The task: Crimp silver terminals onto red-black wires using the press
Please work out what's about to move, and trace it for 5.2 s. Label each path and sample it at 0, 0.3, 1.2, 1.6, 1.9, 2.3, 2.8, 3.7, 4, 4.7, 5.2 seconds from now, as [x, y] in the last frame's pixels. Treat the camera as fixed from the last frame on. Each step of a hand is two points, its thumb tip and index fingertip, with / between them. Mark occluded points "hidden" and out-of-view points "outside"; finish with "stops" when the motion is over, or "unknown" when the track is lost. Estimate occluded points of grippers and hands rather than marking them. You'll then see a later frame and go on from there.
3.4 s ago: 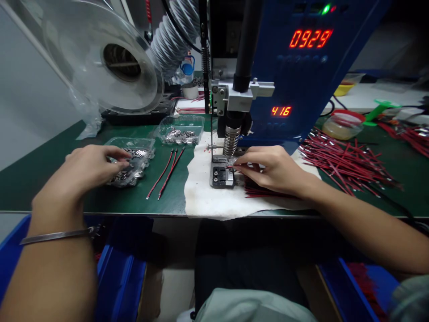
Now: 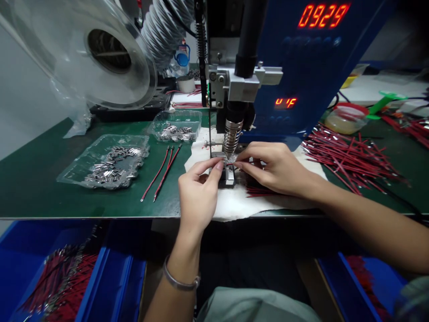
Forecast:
left hand: [225, 164]/[224, 159] [225, 164]/[225, 159] [225, 162]/[220, 165] [223, 163]/[219, 165] [224, 164]/[220, 166] [225, 164]/[219, 166] [224, 164]/[219, 166] [224, 164]/[216, 162] [223, 165]/[220, 164] stops

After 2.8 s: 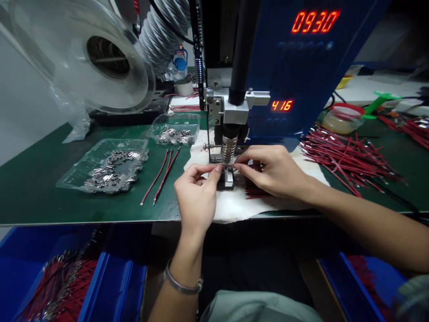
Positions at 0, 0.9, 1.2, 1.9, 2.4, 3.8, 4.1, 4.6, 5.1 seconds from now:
red-black wire: [243, 166] [242, 165] [243, 165] [244, 167] [244, 166] [244, 167] [245, 166] [244, 167] [235, 201]
silver terminal: [225, 166] [224, 166] [225, 166] [226, 167] [224, 166] [223, 167] [223, 167] [223, 168] [196, 200]
left hand: [222, 167]/[218, 169] [223, 167]/[215, 165] [221, 167]/[219, 167] [224, 168]/[219, 170] [223, 166]/[220, 169] [221, 166]/[219, 170] [221, 167]/[219, 170] [220, 166]/[217, 171] [241, 203]/[247, 223]
right hand: [239, 166]/[236, 167] [239, 168]/[234, 167] [239, 170]/[235, 168] [241, 169]/[234, 169] [243, 169]/[235, 170] [242, 170]/[234, 170] [243, 169]/[235, 170] [243, 168]/[235, 171] [230, 205]/[218, 202]

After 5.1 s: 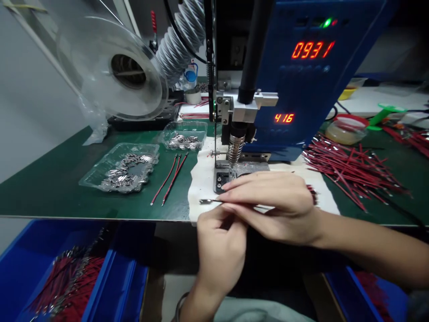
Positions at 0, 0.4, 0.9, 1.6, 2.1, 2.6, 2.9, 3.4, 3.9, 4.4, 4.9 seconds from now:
red-black wire: [240, 204] [174, 149] [174, 169] [171, 179] stops
red-black wire: hidden [268, 177] [263, 176] [254, 170] [251, 172] stops
silver terminal: [204, 201] [177, 121] hidden hidden hidden hidden hidden hidden hidden hidden hidden
silver terminal: hidden hidden hidden hidden [148, 148] [220, 163] [227, 169] [229, 170] stops
left hand: [244, 207]/[250, 226] [178, 161]/[173, 166] [177, 166]/[165, 175] [150, 159]/[141, 159] [153, 151]/[147, 153] [218, 164]/[220, 160] [227, 172]/[225, 164] [228, 172]/[227, 169] [229, 171]/[224, 172] stops
right hand: [235, 207]/[225, 204] [261, 168]/[259, 172] [255, 177]/[252, 180] [250, 170]/[245, 172] [242, 174]/[238, 176] [243, 178]/[236, 176] [243, 174]/[235, 174] [242, 174]/[238, 176] stops

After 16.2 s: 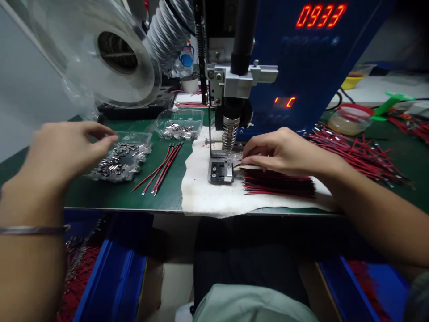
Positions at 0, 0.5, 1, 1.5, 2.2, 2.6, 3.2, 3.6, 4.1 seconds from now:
silver terminal: hidden hidden hidden [132, 144] [191, 147] [218, 154] [224, 155] [224, 158] [226, 158]
right hand: [248, 164]/[243, 163] [238, 163]/[237, 164] [238, 162]/[238, 164] [236, 163]/[235, 164] [236, 164]/[235, 165] [237, 164]/[234, 166] [237, 163]/[234, 165] stops

